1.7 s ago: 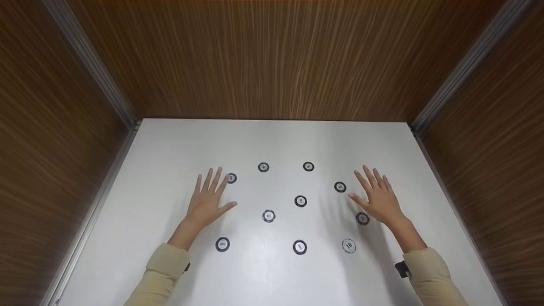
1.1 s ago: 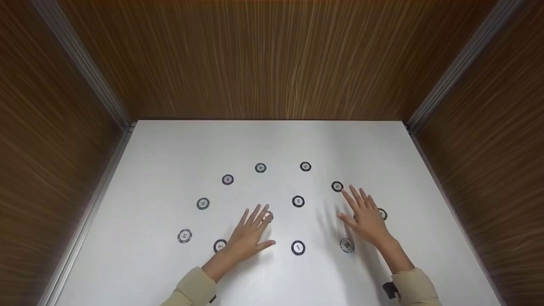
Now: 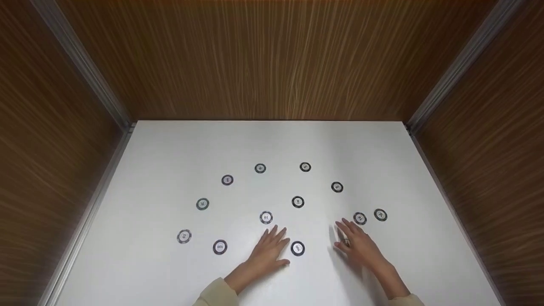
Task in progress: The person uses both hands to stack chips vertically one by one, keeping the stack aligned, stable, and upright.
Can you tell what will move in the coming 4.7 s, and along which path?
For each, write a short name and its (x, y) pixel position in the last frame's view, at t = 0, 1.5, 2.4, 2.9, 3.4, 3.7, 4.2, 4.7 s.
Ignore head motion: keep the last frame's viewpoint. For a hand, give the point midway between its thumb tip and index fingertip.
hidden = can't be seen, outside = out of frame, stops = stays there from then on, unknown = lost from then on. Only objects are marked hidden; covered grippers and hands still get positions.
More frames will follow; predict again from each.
black poker chip: (298, 248) (297, 248) (297, 245) (297, 242) (296, 240) (296, 240) (297, 239) (298, 236)
light blue 10 poker chip: (346, 244) (346, 248) (343, 246) (331, 238) (324, 227) (319, 221) (313, 219) (311, 221)
left hand: (294, 247) (301, 246) (301, 243) (301, 241) (300, 238) (300, 238) (300, 236) (301, 233)
right hand: (340, 230) (344, 247) (345, 242) (334, 235) (324, 226) (318, 220) (312, 218) (311, 219)

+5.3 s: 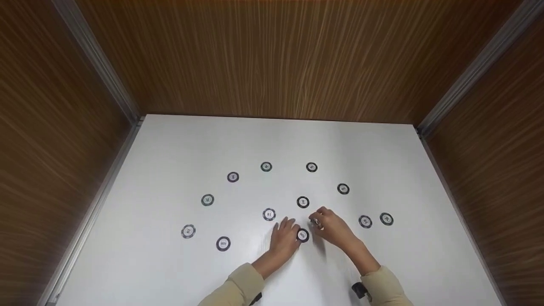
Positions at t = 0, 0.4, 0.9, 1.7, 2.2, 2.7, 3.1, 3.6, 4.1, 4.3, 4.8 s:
light blue 10 poker chip: (316, 223) (322, 222) (327, 222) (319, 223) (315, 225) (313, 227) stops
left hand: (303, 233) (307, 229) (311, 226) stops

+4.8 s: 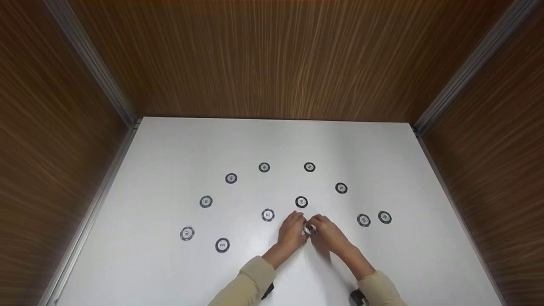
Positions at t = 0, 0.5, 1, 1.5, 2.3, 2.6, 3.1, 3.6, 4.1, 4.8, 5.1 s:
right hand: (314, 227) (315, 225) (314, 226) (314, 226) (357, 210) (362, 210) (361, 215) (363, 215) (363, 215) (361, 216) (359, 217)

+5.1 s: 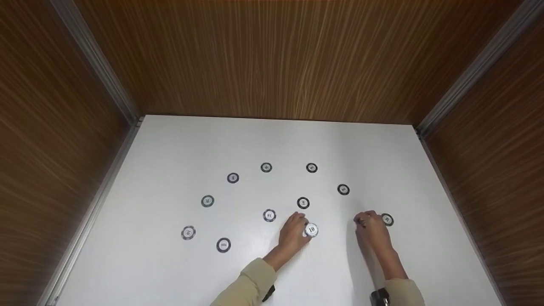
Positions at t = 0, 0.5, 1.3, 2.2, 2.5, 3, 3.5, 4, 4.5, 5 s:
purple poker chip: (361, 223) (358, 222) (348, 222) (328, 226) (320, 228) (312, 227) stops
right hand: (361, 219) (357, 219) (346, 221) (326, 225) (321, 226) (313, 227) stops

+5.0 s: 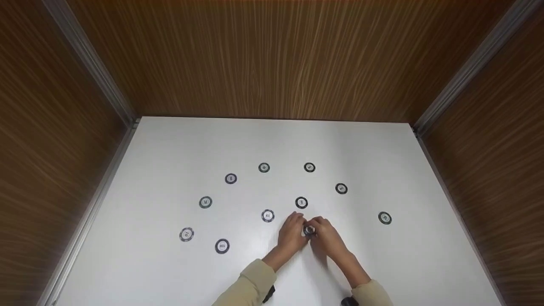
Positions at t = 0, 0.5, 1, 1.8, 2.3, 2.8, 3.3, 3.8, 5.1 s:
right hand: (313, 227) (313, 228) (320, 223) (352, 214) (366, 211) (372, 210) (371, 212) (377, 211) (384, 213)

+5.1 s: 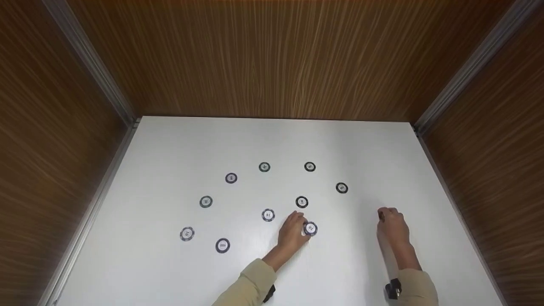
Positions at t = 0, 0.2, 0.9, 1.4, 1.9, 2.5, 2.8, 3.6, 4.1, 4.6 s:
dark green poker chip: (382, 216) (381, 216) (380, 218) (374, 218) (364, 218) (351, 220) (344, 220) (326, 223) (318, 223) (312, 225)
right hand: (385, 212) (385, 212) (383, 215) (375, 214) (364, 215) (352, 218) (345, 218) (325, 221) (318, 222) (313, 223)

